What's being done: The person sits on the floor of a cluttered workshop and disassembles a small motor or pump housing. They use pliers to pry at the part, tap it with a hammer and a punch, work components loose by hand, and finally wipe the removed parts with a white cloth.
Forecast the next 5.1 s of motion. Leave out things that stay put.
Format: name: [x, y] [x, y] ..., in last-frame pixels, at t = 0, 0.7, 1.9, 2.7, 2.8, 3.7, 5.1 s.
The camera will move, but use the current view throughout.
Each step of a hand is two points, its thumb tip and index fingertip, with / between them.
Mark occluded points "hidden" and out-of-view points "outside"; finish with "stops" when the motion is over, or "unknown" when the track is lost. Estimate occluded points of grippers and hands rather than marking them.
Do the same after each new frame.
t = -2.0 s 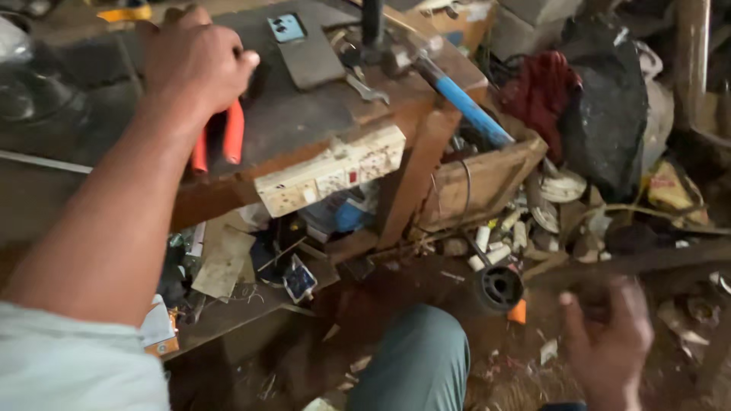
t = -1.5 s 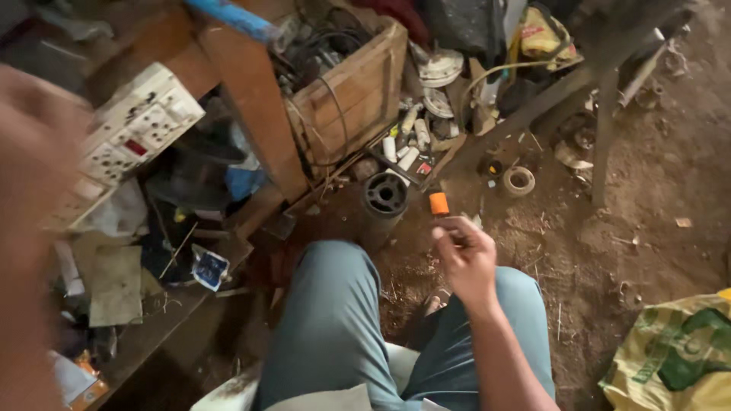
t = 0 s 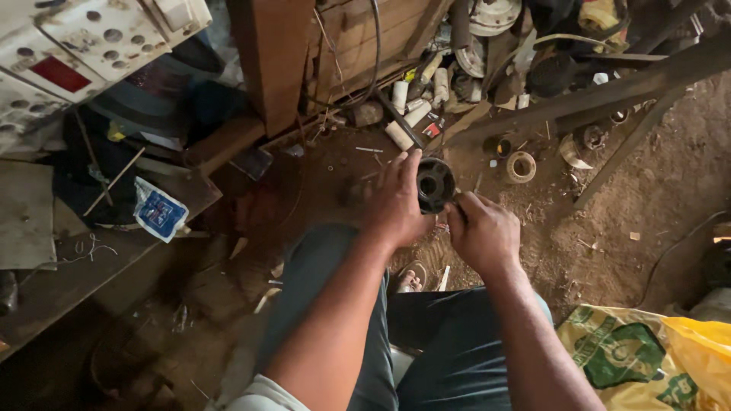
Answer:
L-shaped metal hex key: [450, 203] hidden hidden [476, 170] [480, 178] [518, 277] [462, 149]
left hand: [442, 215]/[414, 149] [434, 205]/[416, 142] [443, 208]/[443, 148] [445, 217]/[445, 151] [446, 218]/[444, 152] [442, 209]/[393, 143] [451, 209]/[409, 147]
right hand: [448, 207]/[457, 204] [438, 205]/[451, 206] [444, 208]/[461, 205] [482, 175]/[487, 185] [507, 180]/[500, 201] [575, 260]/[543, 255] [461, 161]/[464, 163]

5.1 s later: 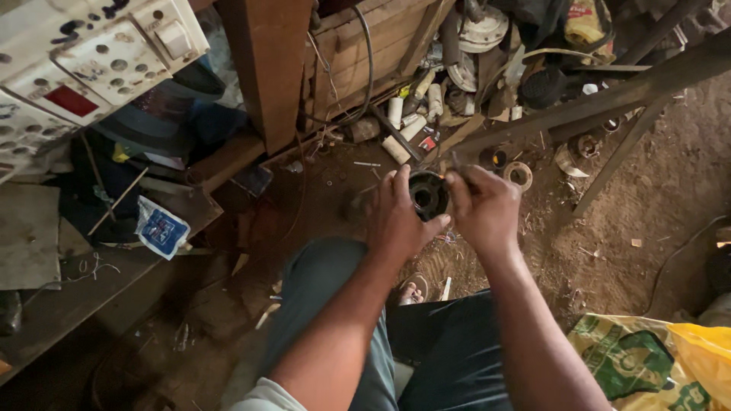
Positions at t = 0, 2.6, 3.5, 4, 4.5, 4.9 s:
red-handled pliers: hidden hidden [534, 223] [541, 173] [536, 176] [487, 190]
black cylindrical motor housing: [425, 196] [438, 204] [439, 190] hidden hidden hidden
L-shaped metal hex key: [453, 163] [513, 209] [491, 166] [448, 151] stops
right hand: [453, 174]/[456, 176] [501, 220]/[500, 216] [504, 264]/[521, 240] [521, 226]/[546, 185] [512, 230]/[535, 186] [496, 234]/[512, 193]

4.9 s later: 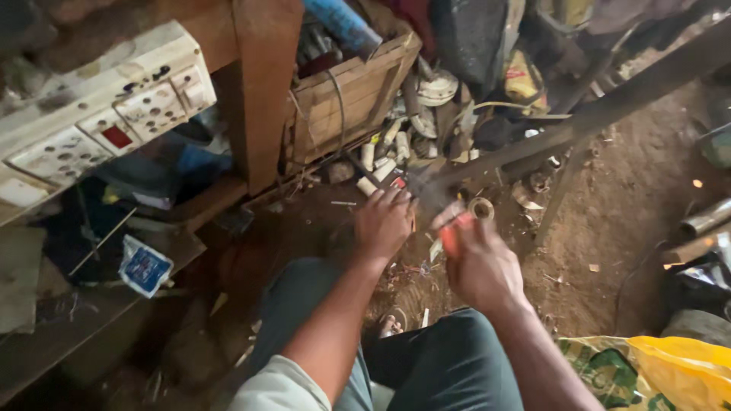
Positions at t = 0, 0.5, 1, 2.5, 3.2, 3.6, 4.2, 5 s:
red-handled pliers: [447, 217] [476, 212] [472, 254] [398, 252] [449, 247] [434, 249] [428, 254] [441, 249]
right hand: [458, 254]/[467, 218] [465, 253]/[478, 209] [459, 297]/[471, 268] [416, 290]/[418, 273] [440, 269]/[430, 247] [426, 271]/[418, 250] [433, 275]/[421, 251] [438, 282]/[425, 253]

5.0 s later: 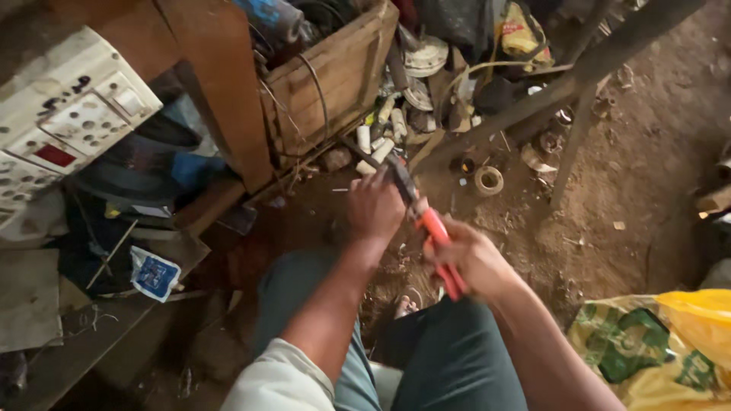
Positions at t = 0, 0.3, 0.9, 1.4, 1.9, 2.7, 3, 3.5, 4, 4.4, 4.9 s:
red-handled pliers: [428, 221] [421, 225] [464, 233] [453, 227] [454, 157] [464, 192] [431, 190] [472, 156] [454, 180] [466, 159] [446, 177]
black cylindrical motor housing: hidden hidden [381, 206] [392, 203] [392, 204] [393, 201] [396, 202] [394, 203] [388, 197] [387, 214] [386, 215]
left hand: [400, 187]/[396, 174] [406, 185]/[398, 171] [362, 180]/[356, 159] [410, 213]/[388, 167] [408, 217]/[391, 169] [406, 213]/[390, 171] [407, 214]/[392, 172] [407, 210]/[392, 172] [410, 195]/[396, 170] [405, 178]/[397, 177] [405, 180]/[398, 177]
right hand: [427, 255]/[414, 228] [424, 255]/[412, 234] [460, 264]/[454, 248] [438, 259]/[437, 241] [461, 208]/[460, 158] [470, 232]/[469, 190] [458, 210]/[452, 173] [463, 211]/[457, 165] [460, 225]/[461, 169] [465, 213]/[467, 159] [453, 221]/[448, 165]

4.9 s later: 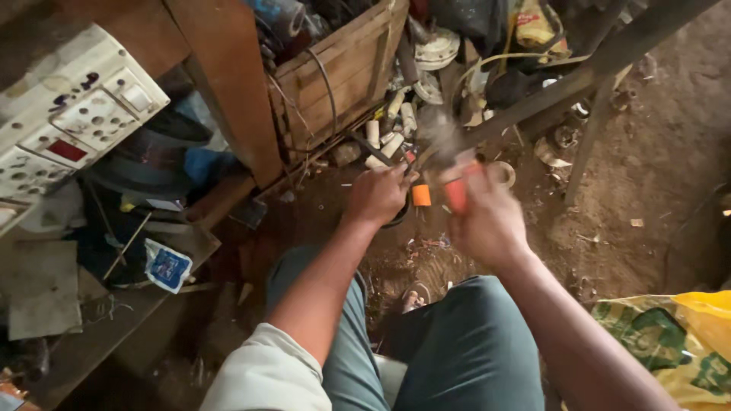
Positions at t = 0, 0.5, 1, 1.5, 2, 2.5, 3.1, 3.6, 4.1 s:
red-handled pliers: [457, 174] [468, 207] [451, 201] [438, 194] [433, 192] [431, 192] [437, 192] [433, 186] [438, 174]
black cylindrical motor housing: [395, 211] [392, 191] [393, 193] [397, 195] [397, 196] [397, 195] [401, 195] [397, 193] [396, 188]
left hand: [415, 177]/[408, 173] [414, 175]/[394, 154] [411, 203]/[387, 173] [417, 209]/[379, 163] [416, 209]/[380, 168] [417, 206]/[381, 168] [417, 206]/[387, 171] [415, 202]/[379, 167] [417, 201]/[374, 159]
right hand: [463, 218]/[459, 161] [481, 254]/[476, 209] [454, 253]/[459, 209] [440, 242]/[445, 204] [432, 238]/[440, 197] [431, 237]/[438, 199] [454, 244]/[451, 210] [454, 233]/[442, 176] [453, 218]/[444, 171]

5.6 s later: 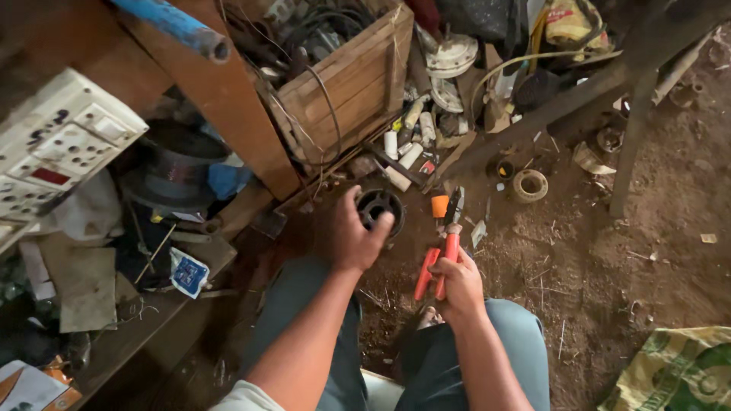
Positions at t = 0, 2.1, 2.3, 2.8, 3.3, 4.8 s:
red-handled pliers: [445, 244] hidden [464, 236] [434, 240] [444, 248] [421, 196]
black cylindrical motor housing: [378, 212] hidden [361, 207] [378, 214] [384, 209] [393, 201]
left hand: [387, 213]/[357, 187] [360, 187]/[355, 174] [375, 207]/[353, 186] [373, 198]/[361, 176] [401, 231]/[372, 176] [417, 206]/[372, 177]
right hand: [433, 266]/[433, 244] [346, 8]/outside [446, 237]/[449, 225] [427, 278]/[420, 246] [432, 283]/[430, 247] [439, 237]/[443, 181]

